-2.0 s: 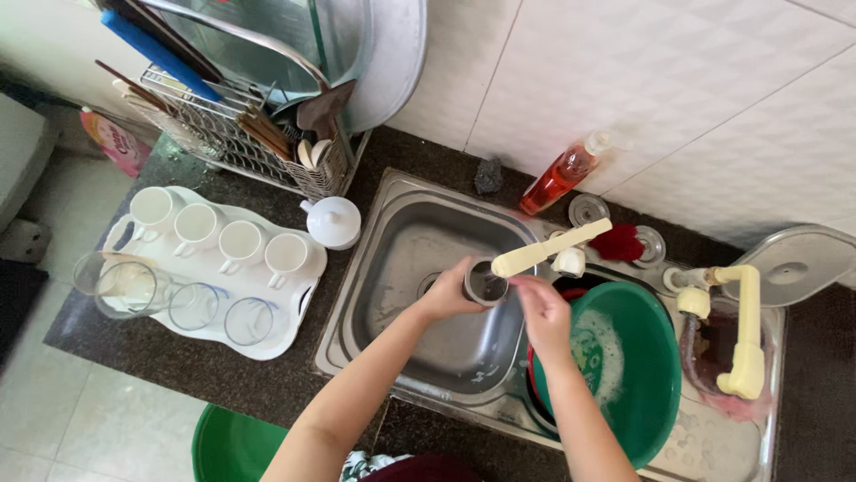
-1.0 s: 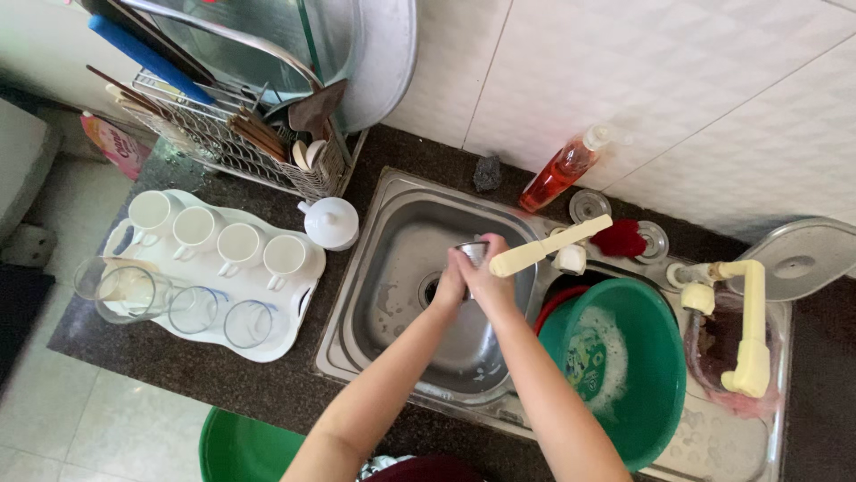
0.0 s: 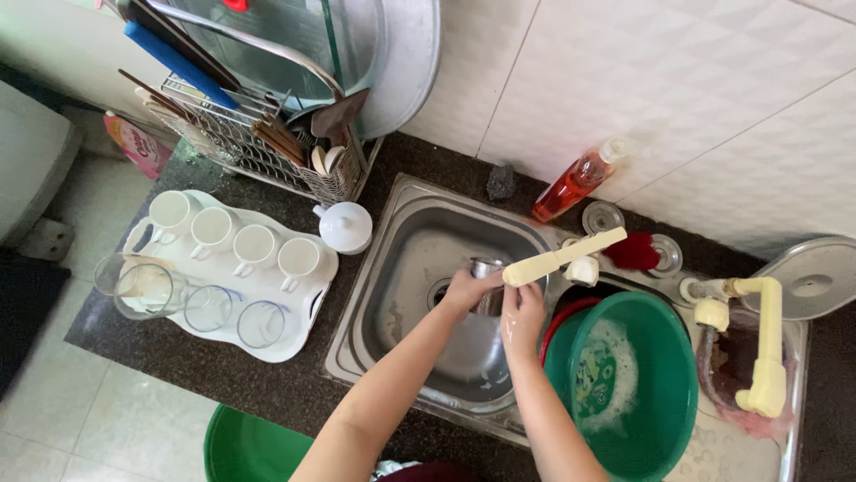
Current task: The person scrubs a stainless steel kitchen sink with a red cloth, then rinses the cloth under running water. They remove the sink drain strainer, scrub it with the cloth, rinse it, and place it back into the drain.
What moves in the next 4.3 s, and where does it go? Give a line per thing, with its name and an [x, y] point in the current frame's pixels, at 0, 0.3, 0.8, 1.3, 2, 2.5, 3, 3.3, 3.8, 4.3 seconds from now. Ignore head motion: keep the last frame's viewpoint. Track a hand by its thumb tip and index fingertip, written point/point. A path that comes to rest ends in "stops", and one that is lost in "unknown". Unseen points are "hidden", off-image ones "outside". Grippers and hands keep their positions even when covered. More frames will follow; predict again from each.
perforated metal strainer cup: [487, 284] [479, 269] [478, 267] [492, 288] [488, 285] [449, 299] [408, 316] [407, 321] [405, 325] [392, 316]
left hand: [502, 272]/[494, 276] [487, 251]/[491, 262] [452, 251]/[475, 259] [482, 282]/[499, 270] [477, 288]/[483, 258] [460, 280]/[447, 290] [423, 304]/[403, 290] [423, 316]/[403, 295] [420, 320]/[395, 298] [405, 319]/[375, 298]
right hand: [508, 280]/[510, 271] [490, 271]/[506, 253] [478, 254]/[493, 246] [522, 292]/[518, 280] [479, 320]/[483, 288] [498, 277]/[495, 273] [515, 250]/[496, 237] [490, 241]/[469, 243] [487, 256]/[471, 266] [471, 250]/[461, 252]

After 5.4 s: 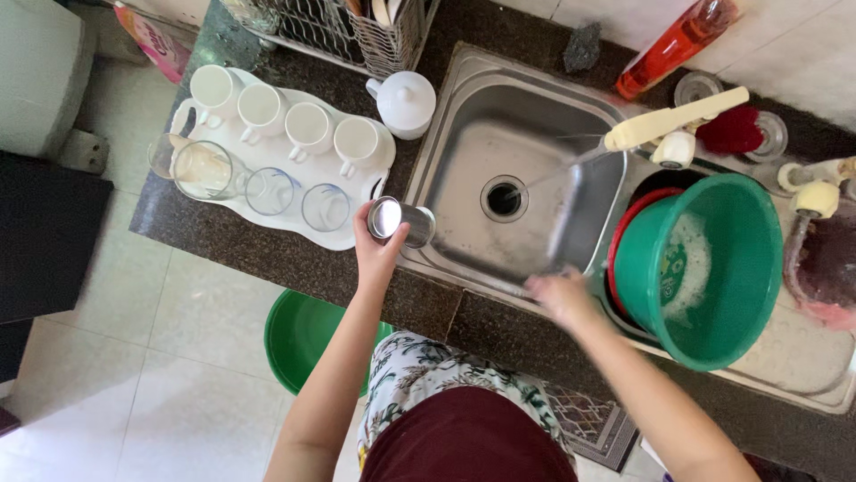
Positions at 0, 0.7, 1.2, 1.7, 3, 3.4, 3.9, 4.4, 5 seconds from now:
perforated metal strainer cup: [401, 222] [399, 230] [482, 203] [588, 177] [555, 156] [556, 173] [568, 171] [584, 188] [487, 186]
cream plastic faucet spout: [674, 119] [674, 119] [674, 119] [674, 119] [674, 119] [674, 119] [698, 115] [740, 149] [741, 142]
left hand: [404, 226]/[373, 202] [401, 238]/[374, 207] [485, 203]/[460, 166] [596, 162]/[583, 139] [548, 154]/[544, 152] [564, 156]/[557, 170] [571, 195]/[578, 146] [578, 217]/[592, 168] [498, 207]/[486, 167]
right hand: [530, 272]/[537, 279] [569, 152]/[551, 157] [579, 138]/[571, 148] [554, 263]/[549, 264] [567, 137]/[571, 144] [579, 166]/[578, 177] [615, 164]/[630, 143] [643, 220]/[643, 212] [584, 262]/[578, 253]

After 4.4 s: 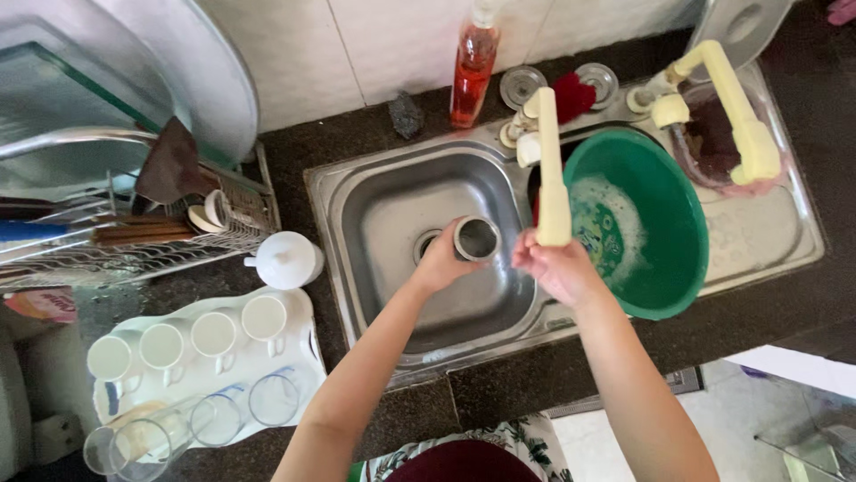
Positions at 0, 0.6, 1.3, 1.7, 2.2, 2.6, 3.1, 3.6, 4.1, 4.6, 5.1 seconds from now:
perforated metal strainer cup: [475, 240] [401, 279] [353, 303] [426, 278] [503, 237] [413, 248] [349, 295] [341, 311] [354, 306] stops
left hand: [485, 267]/[470, 219] [421, 291]/[392, 262] [375, 314]/[336, 292] [429, 271]/[419, 258] [497, 222]/[511, 225] [424, 247]/[407, 231] [360, 295]/[343, 277] [353, 313]/[337, 295] [355, 309]/[347, 294] stops
right hand: [530, 247]/[526, 240] [518, 294]/[511, 285] [424, 269]/[418, 268] [493, 216]/[484, 231] [522, 236]/[509, 238] [516, 248]/[505, 257] [363, 319]/[372, 319] [517, 198]/[511, 215] [500, 328]/[502, 321] [389, 348]/[413, 336] [505, 199]/[502, 201]

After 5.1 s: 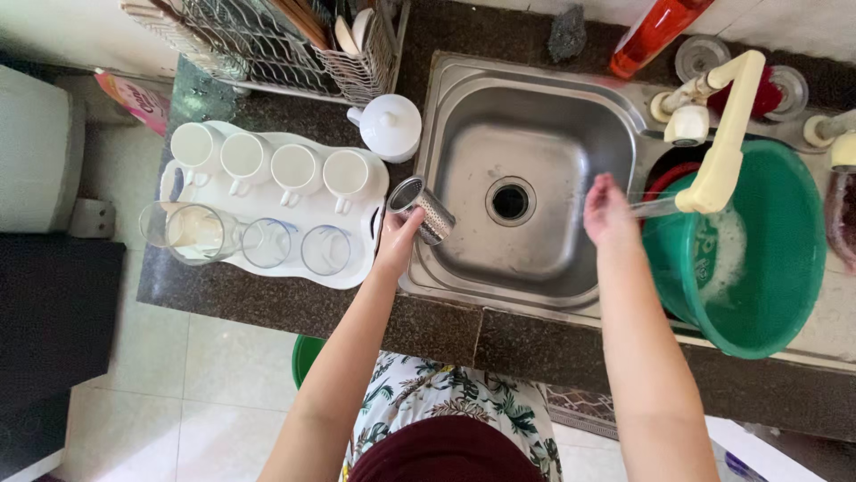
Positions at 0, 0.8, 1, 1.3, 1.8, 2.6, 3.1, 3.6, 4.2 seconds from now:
perforated metal strainer cup: [421, 210] [421, 208] [423, 204] [415, 191] [406, 217] [420, 218] [415, 231] [439, 228] [437, 232]
cream plastic faucet spout: [730, 133] [730, 133] [730, 133] [730, 133] [730, 133] [730, 124] [686, 106] stops
left hand: [421, 210]/[420, 198] [423, 211]/[417, 193] [427, 208]/[419, 189] [422, 203]/[406, 179] [407, 222]/[398, 203] [418, 213]/[414, 209] [419, 230]/[414, 212] [451, 249]/[430, 213] [454, 241]/[432, 213]
right hand: [613, 175]/[608, 176] [531, 268]/[515, 274] [513, 317]/[512, 292] [398, 291]/[426, 243] [540, 183]/[534, 184] [650, 195]/[648, 180] [577, 135]/[557, 131] [465, 239]/[451, 216] [515, 229]/[559, 209]

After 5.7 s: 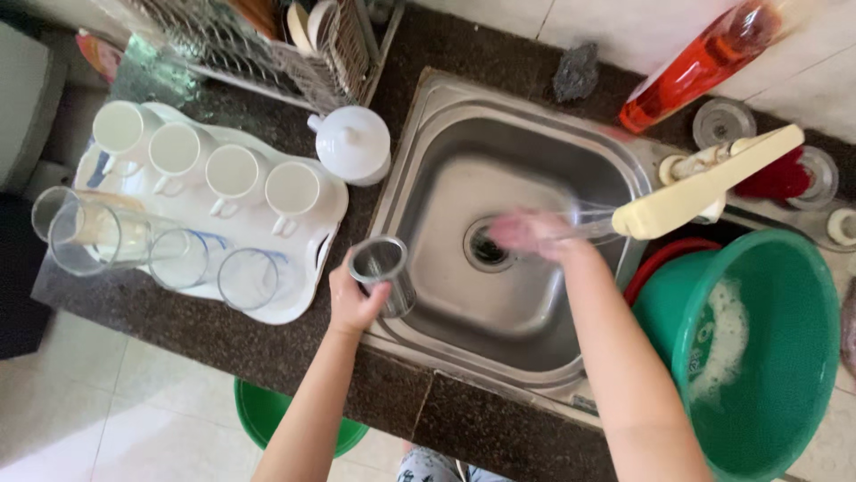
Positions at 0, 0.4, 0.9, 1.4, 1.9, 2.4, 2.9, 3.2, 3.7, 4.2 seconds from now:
right hand: [515, 207]/[498, 224] [512, 207]/[498, 231] [544, 193]/[540, 206] [400, 287]/[398, 285] [539, 196]/[517, 187] [540, 185]/[502, 189] [523, 200]/[489, 217] [526, 201]/[511, 225] [496, 256]/[507, 277] [485, 195]/[501, 212]

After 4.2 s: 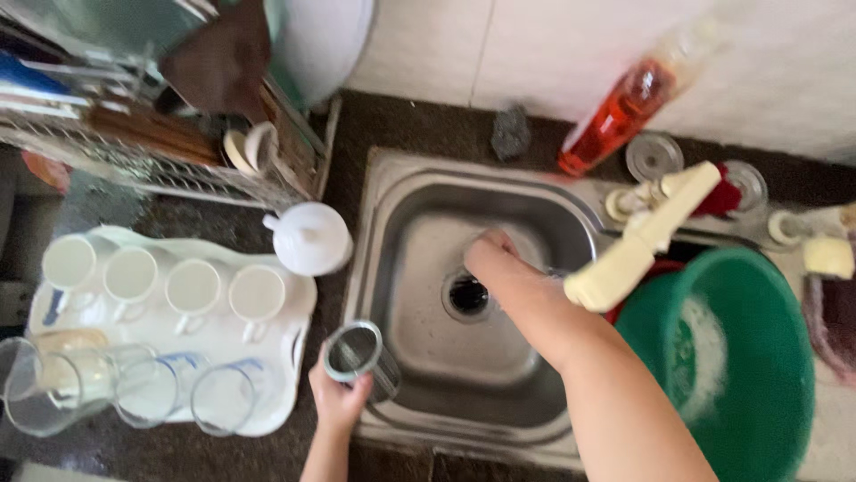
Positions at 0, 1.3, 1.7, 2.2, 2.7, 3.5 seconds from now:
perforated metal strainer cup: [361, 359] [507, 273] [480, 290] [474, 290] [480, 299] [494, 320]
green plastic basin with patterned bottom: [722, 370] [722, 370] [722, 370] [722, 370] [722, 370] [695, 365]
left hand: [369, 367]/[353, 337] [525, 288]/[496, 251] [481, 310]/[470, 267] [473, 296]/[477, 279] [512, 260]/[523, 266] [479, 295]/[495, 302]
right hand: [454, 248]/[472, 262] [520, 367]/[525, 369] [520, 360]/[523, 362] [520, 359]/[524, 361] [623, 437]/[597, 414] outside/[792, 471]

